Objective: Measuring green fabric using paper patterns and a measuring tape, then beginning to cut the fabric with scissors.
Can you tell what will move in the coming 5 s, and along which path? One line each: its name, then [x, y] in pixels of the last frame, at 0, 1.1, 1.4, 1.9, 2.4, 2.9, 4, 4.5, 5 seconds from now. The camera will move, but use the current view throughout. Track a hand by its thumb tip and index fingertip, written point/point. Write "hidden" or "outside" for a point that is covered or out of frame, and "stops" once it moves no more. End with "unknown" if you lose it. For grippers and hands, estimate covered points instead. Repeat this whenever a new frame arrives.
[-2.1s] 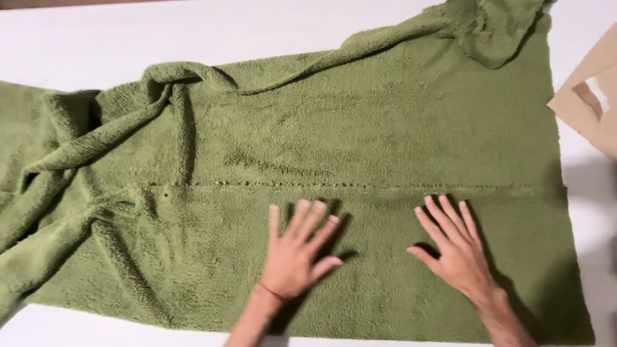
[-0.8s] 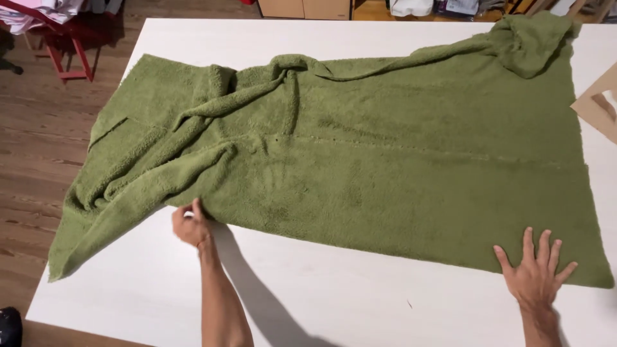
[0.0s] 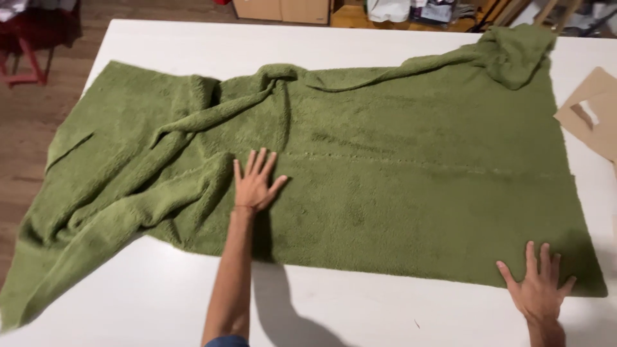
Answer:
green fleece fabric: [313, 169] [318, 161] [318, 149] stops
long tapered paper sleeve pattern: hidden outside outside outside outside outside [462, 242] [464, 251] [460, 251]
left hand: [286, 179]/[273, 152] [293, 151]/[284, 128] [328, 251]/[314, 223] [388, 279]/[382, 248] outside/[569, 328] outside [376, 257]/[382, 248] [358, 256]/[358, 253] [345, 263]/[347, 261]
right hand: [501, 268]/[533, 245] [512, 265]/[550, 249] [508, 272]/[547, 257] [604, 330]/outside outside outside [603, 287]/[604, 289] [611, 307]/[616, 291] [599, 306]/[613, 299]

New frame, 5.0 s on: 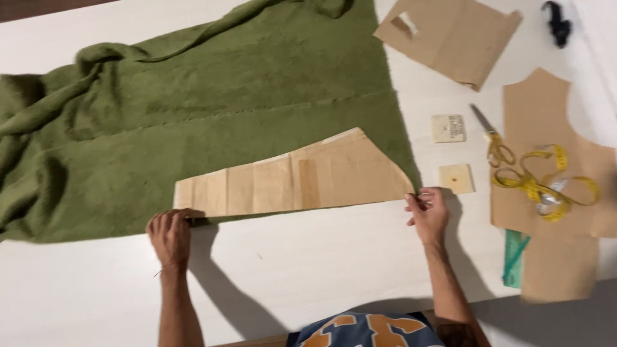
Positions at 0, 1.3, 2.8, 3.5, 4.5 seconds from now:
left hand: [185, 216]/[185, 214] [285, 217]/[271, 181] [301, 221]/[285, 192] [376, 253]/[372, 228] [448, 200]/[441, 196]
right hand: [408, 198]/[421, 189] [362, 210]/[375, 184] [371, 207]/[379, 185] [402, 233]/[411, 211] [551, 153]/[558, 137]

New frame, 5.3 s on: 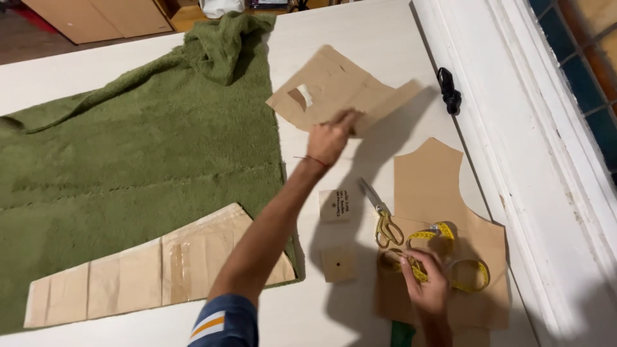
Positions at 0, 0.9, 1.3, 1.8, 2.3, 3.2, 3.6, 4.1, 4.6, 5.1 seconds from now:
creased paper bodice pattern with taped neckline: [342, 92] outside outside [142, 342] [194, 324] [173, 335] stops
yellow and white measuring tape: [439, 255] [439, 255] [439, 255] [439, 255] [439, 255] [439, 255] [431, 254] [421, 272] [351, 341] [334, 335]
left hand: [344, 122]/[358, 114] outside outside [112, 278]/[134, 267] outside outside outside outside outside outside
right hand: [404, 259]/[408, 252] [243, 325]/[237, 321] outside [277, 319]/[283, 315] [316, 313]/[325, 313] [445, 248]/[460, 241] [471, 236]/[468, 230] [396, 300]/[404, 297] outside outside

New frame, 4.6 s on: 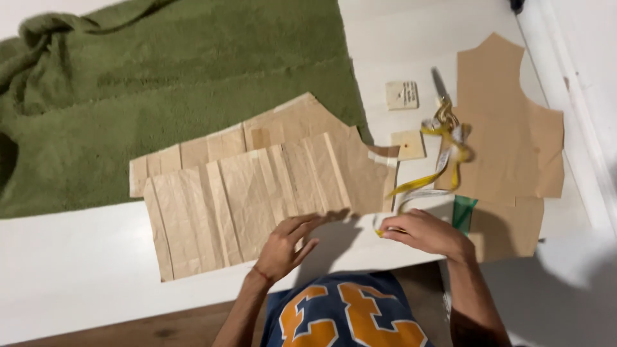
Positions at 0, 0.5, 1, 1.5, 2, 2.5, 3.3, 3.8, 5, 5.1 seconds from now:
yellow and white measuring tape: [434, 173] [415, 176] [419, 163] [538, 159] [437, 180] [441, 190] [433, 184] [431, 184] [424, 183] [422, 184]
left hand: [317, 241]/[316, 224] [361, 218]/[372, 217] [387, 187]/[395, 187] [485, 165]/[515, 144] [369, 199]/[378, 203] [376, 210]/[378, 204] [375, 209]/[390, 205] [376, 208]/[391, 204] [341, 221]/[364, 208] [341, 220]/[365, 208]
right hand: [388, 232]/[385, 231] [364, 272]/[355, 258] [427, 196]/[435, 206] [548, 226]/[544, 223] [344, 218]/[349, 213] [326, 239]/[338, 226] [323, 225]/[329, 216] [323, 227]/[331, 218] [314, 234]/[324, 229] [313, 234]/[323, 228]

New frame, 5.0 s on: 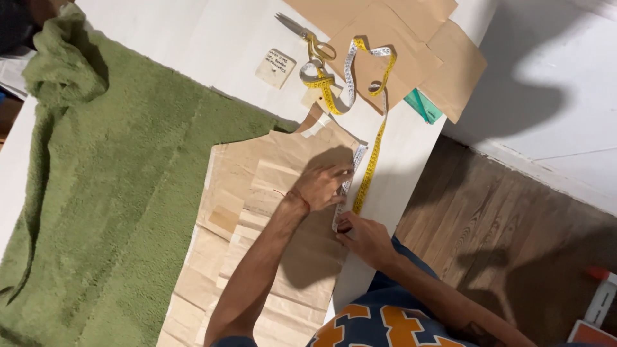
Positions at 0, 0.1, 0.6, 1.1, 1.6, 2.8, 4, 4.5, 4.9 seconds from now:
yellow and white measuring tape: [366, 111] [366, 113] [363, 112] [365, 113] [364, 113] [363, 139] stops
left hand: [345, 203]/[350, 175] [344, 203]/[350, 175] [340, 205]/[350, 173] [341, 205]/[351, 177] [341, 208]/[352, 179] [335, 220]/[338, 207] [343, 252]/[353, 245] [344, 253]/[350, 245] [344, 255]/[347, 248]
right hand: [338, 237]/[341, 225] [337, 238]/[339, 225] [340, 243]/[339, 228] [338, 241]/[334, 231] [342, 242]/[345, 231] [345, 256]/[347, 246] [363, 243]/[369, 237] [371, 247]/[371, 240] [368, 247]/[368, 240]

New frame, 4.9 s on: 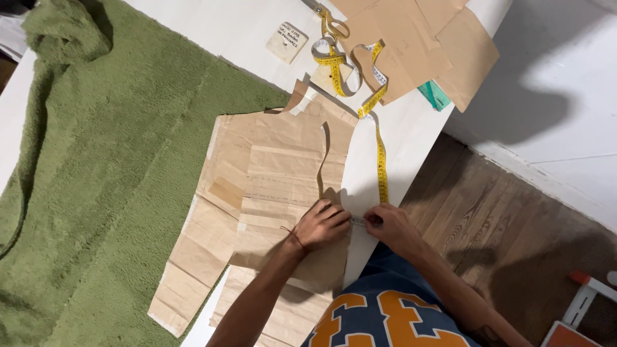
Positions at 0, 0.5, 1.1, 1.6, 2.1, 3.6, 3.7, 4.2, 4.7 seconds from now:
creased paper bodice pattern with taped neckline: [286, 220] [283, 220] [287, 259] [302, 273] stops
yellow and white measuring tape: [368, 114] [367, 111] [364, 101] [345, 85] [321, 92] [317, 99] [317, 100] [319, 103] [321, 105]
left hand: [342, 230]/[346, 223] [341, 227]/[348, 215] [342, 300]/[327, 271] [366, 157]/[311, 101] [207, 138]/[213, 138] [208, 116]/[204, 111] [208, 115]/[208, 109] [215, 118]/[214, 111] [213, 117]/[214, 111]
right hand: [366, 225]/[367, 218] [365, 226]/[369, 218] [397, 70]/[387, 73] [391, 94]/[386, 107] [329, 99]/[330, 102] [323, 111]/[321, 108] stops

